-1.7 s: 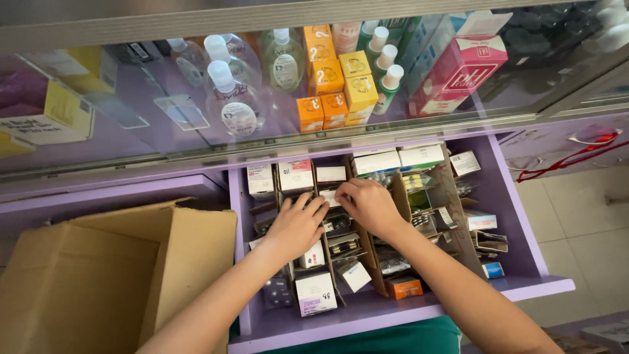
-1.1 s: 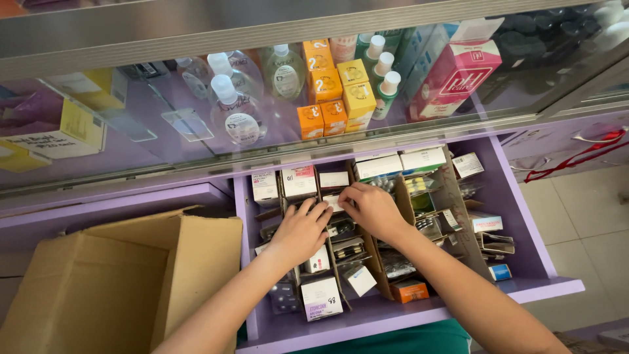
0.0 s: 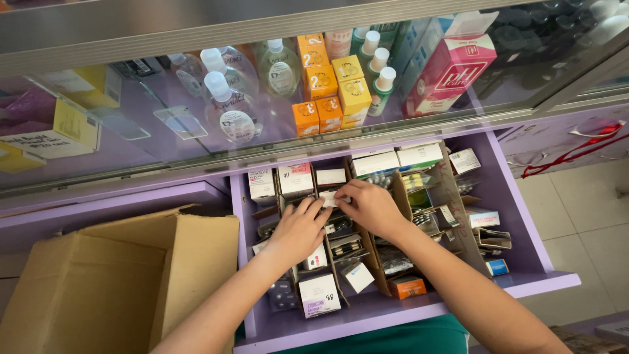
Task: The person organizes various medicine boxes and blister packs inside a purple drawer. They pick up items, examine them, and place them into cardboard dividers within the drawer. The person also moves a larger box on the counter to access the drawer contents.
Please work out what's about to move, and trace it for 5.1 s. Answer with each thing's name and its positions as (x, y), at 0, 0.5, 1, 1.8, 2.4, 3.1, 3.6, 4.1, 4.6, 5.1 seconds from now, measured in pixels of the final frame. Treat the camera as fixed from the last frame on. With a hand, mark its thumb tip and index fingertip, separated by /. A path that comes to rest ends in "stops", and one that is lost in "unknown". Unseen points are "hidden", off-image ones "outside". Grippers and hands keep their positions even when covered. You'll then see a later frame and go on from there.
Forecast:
small brown cardboard divider: hidden hidden (384, 207) (384, 207) (384, 207) (384, 207) (379, 199) (382, 180) stops
left hand: (322, 234)/(328, 209) (326, 233)/(330, 214) (346, 255)/(352, 242) (342, 257)/(352, 240) (342, 257)/(351, 240) (342, 257)/(352, 240) (342, 257)/(353, 239) (349, 239)/(353, 223) (348, 236)/(366, 218) (357, 237)/(367, 218)
right hand: (338, 204)/(341, 199) (347, 203)/(345, 197) (385, 205)/(381, 197) (383, 216)/(378, 201) (390, 207)/(375, 198) (385, 190)/(385, 186) (384, 190)/(386, 186) (375, 210)/(376, 203) (381, 215)/(380, 211) (379, 208)/(377, 205)

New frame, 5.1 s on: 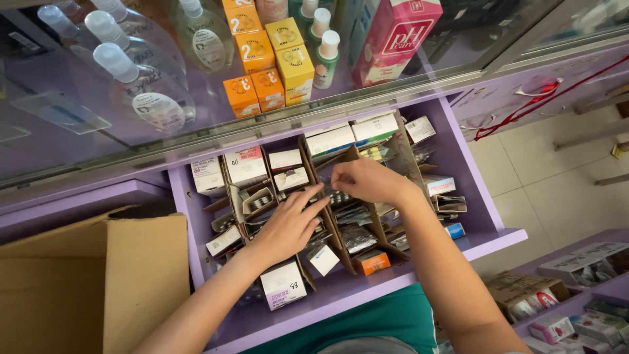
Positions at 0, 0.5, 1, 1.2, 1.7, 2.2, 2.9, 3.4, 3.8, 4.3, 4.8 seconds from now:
silver blister pack of round pills: hidden hidden hidden hidden hidden hidden (330, 170) (330, 157) stops
small brown cardboard divider: (336, 157) (336, 157) (336, 157) (336, 157) (336, 157) (335, 156) (343, 185) (350, 162) (349, 159) stops
left hand: (317, 221)/(326, 199) (317, 221)/(322, 192) (316, 226)/(326, 200) (316, 227)/(326, 202) (317, 229)/(325, 202) (317, 229)/(326, 202) (316, 231)/(325, 202) (315, 231)/(327, 201) (310, 232)/(328, 201) stops
right hand: (338, 187)/(335, 184) (335, 186)/(333, 182) (335, 185)/(336, 182) (336, 186)/(336, 184) (339, 197)/(333, 192) (332, 178)/(329, 175) (337, 164)/(335, 154) (339, 194)/(331, 186) (340, 191)/(324, 172) (337, 188)/(329, 172) (334, 189)/(329, 175)

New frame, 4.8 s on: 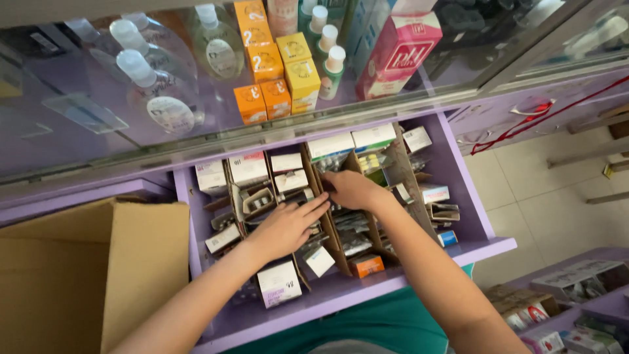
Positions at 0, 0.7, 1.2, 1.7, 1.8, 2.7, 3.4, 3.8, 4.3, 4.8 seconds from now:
left hand: (307, 234)/(326, 203) (307, 236)/(327, 203) (304, 232)/(316, 207) (253, 223)/(275, 203) (253, 223)/(275, 203) (263, 238)/(285, 211) (267, 243)/(288, 226) (266, 237)/(284, 217) (270, 240)/(286, 222) (279, 258)/(298, 254)
right hand: (332, 194)/(328, 180) (329, 194)/(326, 183) (330, 194)/(325, 188) (308, 202)/(302, 193) (310, 212)/(300, 194) (299, 205)/(296, 196) (309, 232)/(303, 214) (304, 212)/(305, 209) (307, 242)/(307, 222) (310, 236)/(305, 214)

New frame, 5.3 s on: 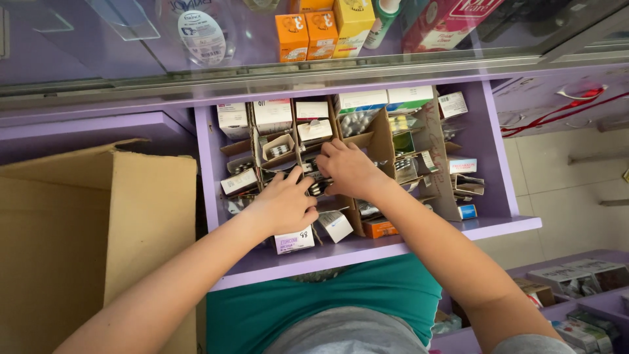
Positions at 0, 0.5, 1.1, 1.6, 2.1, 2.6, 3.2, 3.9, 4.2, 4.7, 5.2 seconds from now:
right hand: (330, 194)/(329, 175) (329, 215)/(331, 186) (329, 210)/(329, 184) (326, 203)/(331, 184) (323, 197)/(329, 185) (332, 210)/(337, 201) (330, 202)/(334, 194) (334, 229)/(333, 199) (330, 224)/(334, 192) (333, 228)/(329, 212) (345, 242)/(339, 218)

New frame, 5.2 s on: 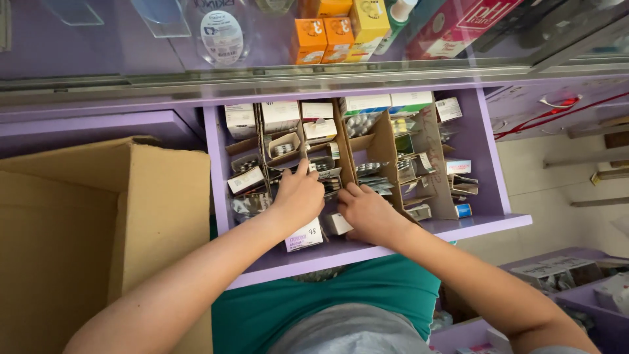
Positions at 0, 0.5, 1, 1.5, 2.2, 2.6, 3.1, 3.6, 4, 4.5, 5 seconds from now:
left hand: (318, 202)/(311, 197) (327, 203)/(314, 196) (305, 189)/(304, 182) (292, 184)/(295, 177) (273, 176)/(274, 175) (273, 178)/(275, 179) (274, 176)/(277, 176) (273, 181)/(275, 178) (271, 180)/(275, 179) (269, 174)/(273, 170) (248, 163)/(248, 163)
right hand: (354, 237)/(348, 214) (341, 211)/(343, 199) (341, 206)/(341, 202) (340, 205)/(342, 200) (286, 211)/(299, 186) (299, 208)/(303, 179) (304, 209)/(292, 173) (307, 202)/(290, 185) (308, 217)/(301, 202) (308, 227)/(296, 215) (271, 231)/(259, 210)

